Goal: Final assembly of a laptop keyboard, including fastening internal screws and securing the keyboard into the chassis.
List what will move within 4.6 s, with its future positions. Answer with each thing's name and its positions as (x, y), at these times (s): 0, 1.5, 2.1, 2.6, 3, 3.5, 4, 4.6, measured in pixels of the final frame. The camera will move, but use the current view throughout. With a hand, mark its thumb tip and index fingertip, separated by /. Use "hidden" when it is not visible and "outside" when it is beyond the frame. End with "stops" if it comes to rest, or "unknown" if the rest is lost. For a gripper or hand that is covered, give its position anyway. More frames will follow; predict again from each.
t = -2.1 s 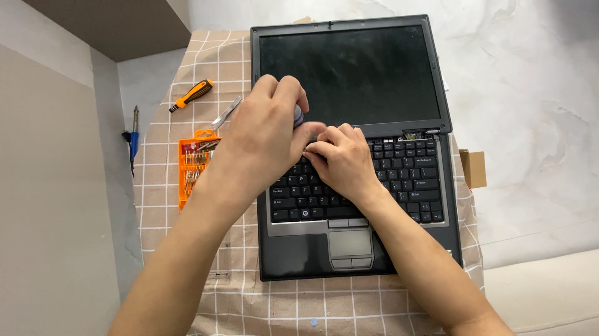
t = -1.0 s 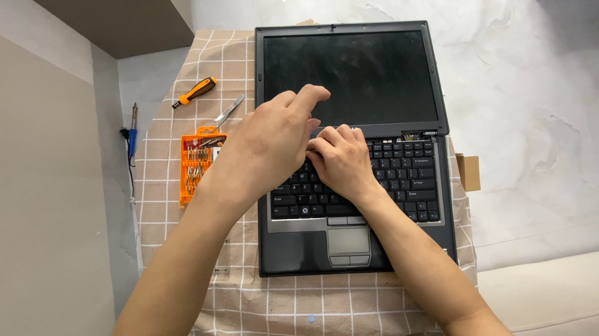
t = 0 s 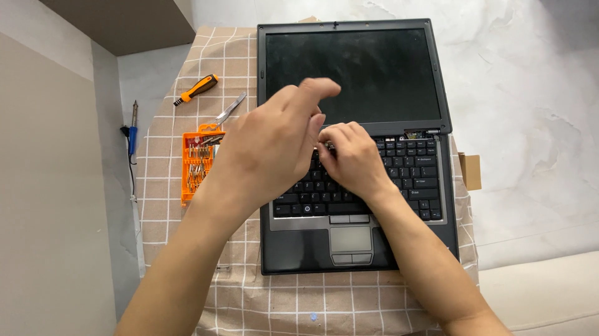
blue and grey handled screwdriver: hidden (299, 129) (283, 152) (281, 155) (291, 156) (297, 151) (292, 145) (251, 179)
left hand: (315, 118)/(328, 90) (306, 132)/(310, 126) (283, 163)/(274, 152) (278, 167)/(269, 161) (288, 169)/(286, 166) (295, 161)/(292, 159) (289, 151)/(287, 151) (233, 181)/(221, 179)
right hand: (321, 142)/(325, 144) (367, 110)/(370, 102) (336, 138)/(343, 141) (355, 128)/(365, 132) (333, 150)/(340, 154) (330, 161)/(336, 163) (325, 164)/(334, 165) (311, 172)/(320, 175)

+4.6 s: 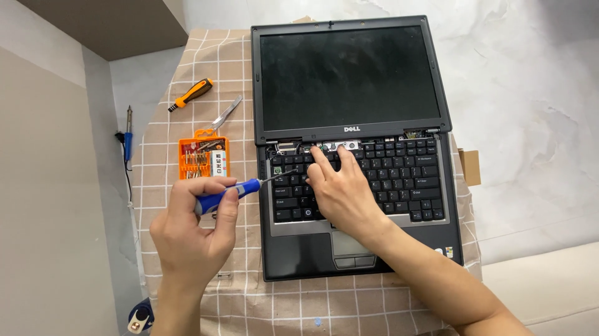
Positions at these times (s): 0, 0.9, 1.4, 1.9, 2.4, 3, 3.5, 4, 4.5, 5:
blue and grey handled screwdriver: (250, 187) (250, 203) (252, 201) (259, 204) (261, 206) (252, 208) (254, 208) (255, 208) (253, 215) (259, 213)
left hand: (232, 189)/(220, 189) (237, 211)/(223, 204) (236, 211)/(222, 207) (244, 214)/(231, 208) (246, 215)/(234, 211) (235, 217)/(224, 213) (238, 218)/(226, 214) (238, 218)/(227, 215) (236, 223)/(226, 221) (243, 222)/(232, 220)
right hand: (311, 176)/(321, 178) (310, 177)/(319, 178) (317, 174)/(327, 173) (323, 175)/(332, 175) (323, 176)/(333, 177) (325, 180)/(337, 182) (322, 177)/(335, 176) (323, 180)/(334, 182) (326, 175)/(338, 177) (326, 175)/(337, 174)

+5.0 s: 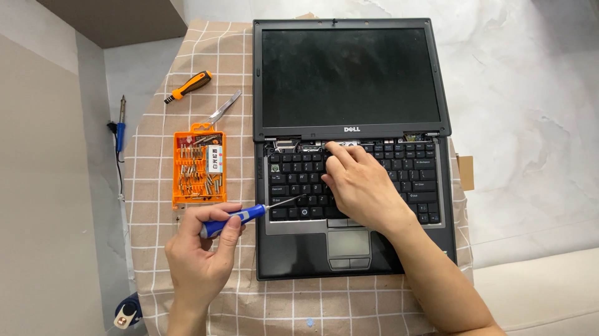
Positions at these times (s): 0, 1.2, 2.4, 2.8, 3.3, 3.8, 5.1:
blue and grey handled screwdriver: (256, 211) (236, 206) (239, 228) stops
left hand: (239, 220)/(228, 217) (239, 190)/(239, 163) (331, 177)/(324, 146) (332, 178)/(327, 147) (334, 178)/(328, 148) (338, 177)/(330, 150) (346, 185)/(330, 151)
right hand: (325, 175)/(336, 174) (337, 174)/(347, 175) (351, 164)/(362, 167) (346, 169)/(356, 170) (343, 172)/(352, 171) (346, 175)/(355, 174) (357, 178)/(366, 177)

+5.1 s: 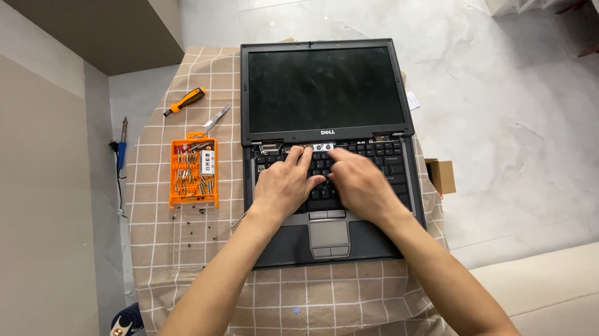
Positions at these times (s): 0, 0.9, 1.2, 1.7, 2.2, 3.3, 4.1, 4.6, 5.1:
left hand: (322, 177)/(307, 149) (298, 174)/(288, 135) (298, 176)/(289, 150) (300, 175)/(291, 153) (300, 180)/(291, 154) (297, 223)/(290, 157) (285, 234)/(291, 157) (286, 231)/(291, 157) (284, 229)/(289, 159)
right hand: (330, 169)/(339, 169) (305, 156)/(313, 160) (304, 157)/(312, 162) (306, 154)/(312, 159) (306, 153)/(312, 158) (308, 183)/(320, 180) (307, 171)/(317, 172) (309, 165)/(316, 167) (307, 159)/(315, 163)

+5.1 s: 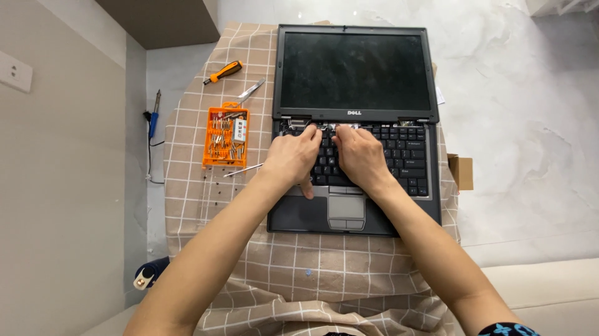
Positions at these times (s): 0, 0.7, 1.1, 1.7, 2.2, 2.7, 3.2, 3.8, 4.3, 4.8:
blue and grey handled screwdriver: (253, 167) (253, 167) (253, 167) (253, 167) (253, 167) (253, 167) (301, 164) (355, 153) (360, 156) (338, 149)
left hand: (306, 197)/(316, 133) (304, 187)/(315, 131) (300, 187)/(316, 131) (302, 178)/(314, 132) (303, 181)/(313, 128) (312, 192)/(317, 127) (257, 131)/(261, 141) (354, 154)/(330, 150) (360, 162)/(339, 153) (333, 153)/(301, 141)
right hand: (334, 133)/(342, 138) (337, 127)/(345, 132) (336, 131)/(344, 137) (346, 119)/(351, 125) (331, 129)/(335, 117) (338, 134)/(341, 118) (369, 148)/(379, 127) (414, 133)/(422, 121) (415, 132)/(422, 119) (394, 133)/(388, 106)

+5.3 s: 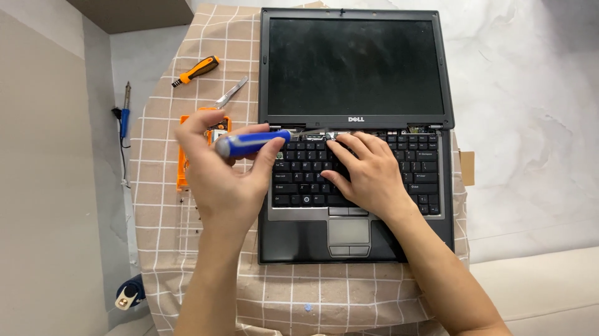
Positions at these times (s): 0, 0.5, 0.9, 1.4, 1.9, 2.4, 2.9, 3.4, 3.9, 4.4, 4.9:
blue and grey handled screwdriver: (276, 138) (287, 133) (304, 125) (316, 119) (318, 117) (321, 118) (302, 121) (261, 171) stops
left hand: (282, 142)/(226, 118) (295, 135)/(259, 104) (314, 130)/(290, 98) (331, 124)/(319, 90) (332, 121)/(323, 88) (336, 123)/(326, 90) (318, 125)/(288, 93) (268, 180)/(214, 154) (266, 184)/(213, 159) (266, 186)/(213, 161) (270, 183)/(219, 159)
right hand: (322, 171)/(330, 142) (324, 171)/(341, 139) (333, 160)/(349, 139) (340, 155)/(353, 139) (339, 155)/(354, 143) (339, 156)/(354, 144) (329, 164)/(339, 133) stops

